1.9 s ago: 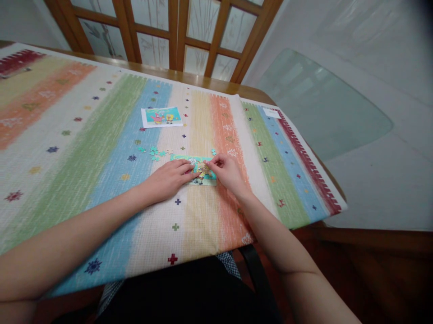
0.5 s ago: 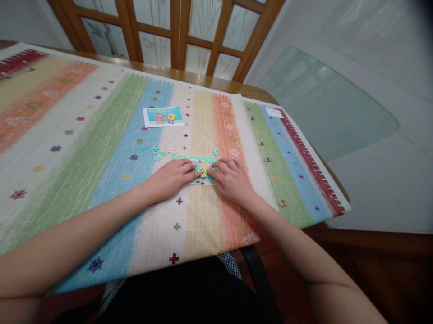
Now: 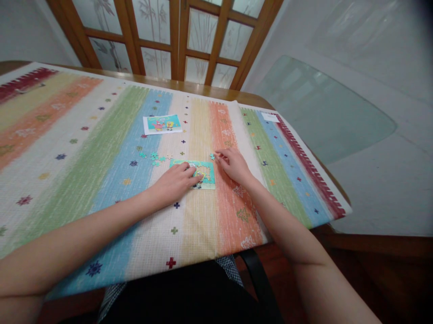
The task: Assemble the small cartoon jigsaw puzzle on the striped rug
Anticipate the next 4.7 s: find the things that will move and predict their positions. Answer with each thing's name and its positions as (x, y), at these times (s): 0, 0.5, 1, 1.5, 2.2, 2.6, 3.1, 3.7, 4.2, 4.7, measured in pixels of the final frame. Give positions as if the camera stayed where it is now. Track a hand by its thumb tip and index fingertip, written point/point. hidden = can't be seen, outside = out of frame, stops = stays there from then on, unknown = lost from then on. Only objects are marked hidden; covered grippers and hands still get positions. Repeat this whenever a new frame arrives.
teal patterned puzzle piece: (213, 157) (212, 163) (206, 172) (206, 172) hidden hidden hidden hidden hidden hidden
teal puzzle piece: hidden hidden hidden hidden hidden hidden hidden (163, 155) (184, 159) (199, 163)
left hand: (193, 182)/(202, 178) (192, 181)/(203, 177) (195, 183)/(205, 179) (195, 183)/(206, 179) (181, 182)/(190, 177) (149, 168)/(150, 163) (164, 163)/(161, 157) (165, 154)/(160, 156) (184, 159)/(177, 164) (175, 170)/(174, 172)
right hand: (217, 158)/(214, 154) (212, 160)/(214, 162) (207, 173)/(206, 172) (207, 173)/(207, 171) (213, 174)/(210, 173) (208, 168)/(207, 169) (206, 171)/(204, 172) (207, 166)/(204, 167) (186, 159)/(185, 162) (198, 164)/(200, 163)

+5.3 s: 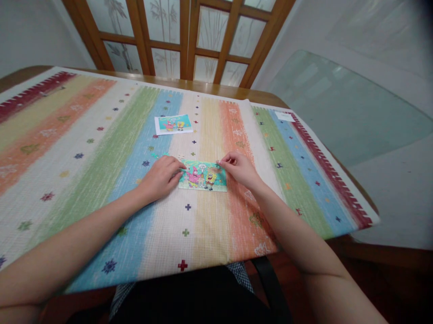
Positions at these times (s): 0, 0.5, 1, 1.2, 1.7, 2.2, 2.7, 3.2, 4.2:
teal puzzle piece: (219, 164) (211, 167) (209, 169) hidden hidden hidden hidden hidden hidden
pale patterned puzzle piece: hidden (166, 164) (166, 164) (166, 164) (166, 164) (166, 164) (168, 163) (182, 153) (184, 165)
left hand: (183, 173)/(185, 171) (204, 191)/(211, 178) (204, 191)/(210, 179) (203, 191)/(209, 178) (205, 192)/(211, 178) (166, 166)/(164, 160) (168, 165)/(166, 163) (182, 158)/(176, 160) (183, 179)/(185, 174)
right hand: (217, 162)/(222, 166) (210, 166)/(214, 170) (209, 168)/(214, 167) (215, 164)/(216, 168) (215, 172)/(213, 174) (202, 162)/(196, 161) (182, 156)/(178, 155) (183, 151)/(184, 156) (186, 164)/(183, 167)

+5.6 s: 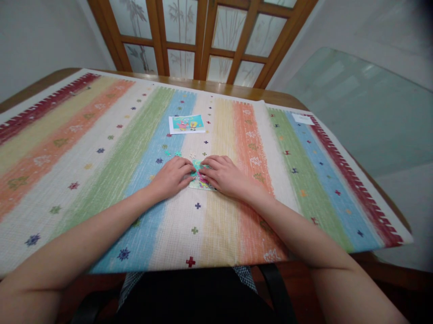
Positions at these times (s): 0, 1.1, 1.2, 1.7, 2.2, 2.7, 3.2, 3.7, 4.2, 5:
teal puzzle piece: hidden (178, 157) (179, 157) (180, 157) (179, 155) (180, 156) (208, 157) (224, 169) (223, 170) hidden
left hand: (194, 178)/(195, 172) (172, 162)/(174, 155) (172, 162)/(174, 155) (177, 160)/(175, 155) (172, 159)/(172, 151) (172, 158)/(174, 152) (208, 160)/(206, 167) (217, 186)/(224, 181) (216, 186)/(223, 180) (218, 183)/(224, 174)
right hand: (203, 178)/(199, 174) (180, 158)/(182, 155) (180, 159)/(181, 158) (181, 159)/(181, 157) (182, 160)/(178, 154) (181, 157)/(181, 155) (211, 159)/(209, 157) (226, 170)/(223, 171) (224, 170)/(224, 171) (232, 174)/(227, 173)

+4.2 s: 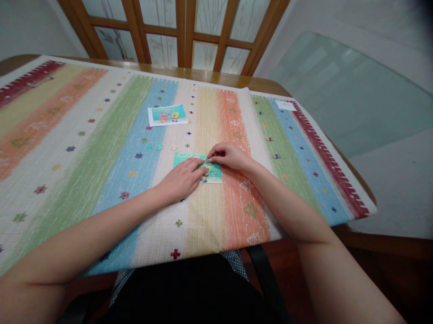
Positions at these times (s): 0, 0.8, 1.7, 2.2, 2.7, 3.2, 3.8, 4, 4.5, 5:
teal puzzle piece: (150, 148) (150, 148) (150, 146) (149, 143) (150, 143) hidden hidden hidden (153, 152) (178, 170)
left hand: (200, 177)/(207, 171) (202, 174)/(208, 165) (151, 147)/(151, 148) (150, 143)/(146, 146) (153, 145)/(147, 146) (130, 149)/(133, 145) (143, 158)/(144, 150) (143, 158)/(145, 150) (146, 160)/(149, 151) (171, 183)/(176, 181)
right hand: (208, 161)/(209, 161) (216, 164)/(211, 163) (168, 143)/(165, 142) (189, 141)/(184, 141) (204, 146)/(200, 146) (163, 154)/(158, 152) (153, 157)/(150, 150) (156, 157)/(155, 153) (158, 156)/(151, 152) (176, 170)/(183, 169)

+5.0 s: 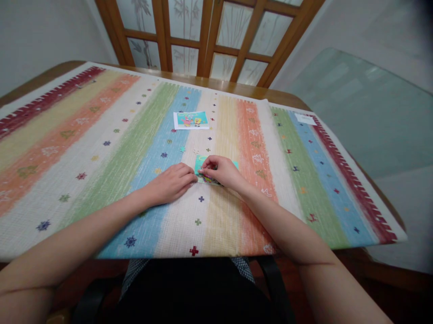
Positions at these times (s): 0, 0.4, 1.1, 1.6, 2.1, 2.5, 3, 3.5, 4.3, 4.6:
teal puzzle piece: (183, 149) (183, 149) (183, 149) (183, 149) (181, 148) (230, 150) (249, 167) (251, 169) (245, 168) hidden
left hand: (193, 184)/(197, 182) (192, 185)/(200, 183) (193, 185)/(200, 183) (188, 178)/(195, 179) (184, 176)/(192, 178) (192, 181)/(199, 182) (223, 176)/(229, 170) stops
right hand: (198, 172)/(204, 171) (198, 171)/(203, 172) (209, 182)/(203, 179) (192, 154)/(188, 151) (182, 151)/(184, 147) (220, 151)/(224, 150) (232, 165)/(235, 168) (233, 168)/(233, 166) (232, 166)/(235, 168) (240, 163)/(236, 164)

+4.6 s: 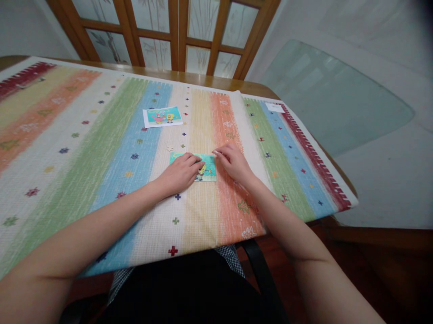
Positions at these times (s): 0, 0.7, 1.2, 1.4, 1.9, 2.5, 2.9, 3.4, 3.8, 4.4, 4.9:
small cartoon jigsaw puzzle: (193, 167) (193, 167) (193, 167) (193, 167) (193, 167) (193, 167) (193, 167) (193, 167) (193, 167) (232, 146) (238, 143)
pink and white puzzle piece: (170, 148) (170, 148) (170, 148) (175, 141) (192, 165) (189, 169) (189, 168) hidden hidden hidden hidden
left hand: (199, 172)/(204, 165) (154, 149)/(159, 147) (147, 154)/(153, 151) (154, 160)/(161, 156) (174, 181)/(188, 175) (175, 181)/(187, 175) (174, 181)/(187, 175) (179, 184)/(189, 174) (172, 178)/(182, 165) (222, 162)/(224, 152) (231, 157)/(232, 147)
right hand: (215, 156)/(212, 157) (190, 151)/(185, 150) (172, 146)/(171, 150) (177, 141)/(175, 144) (191, 166)/(192, 167) (191, 168)/(197, 172) (191, 168)/(196, 173) (200, 171)/(195, 168) (231, 166)/(226, 150) (234, 166)/(236, 153) (242, 158)/(240, 149)

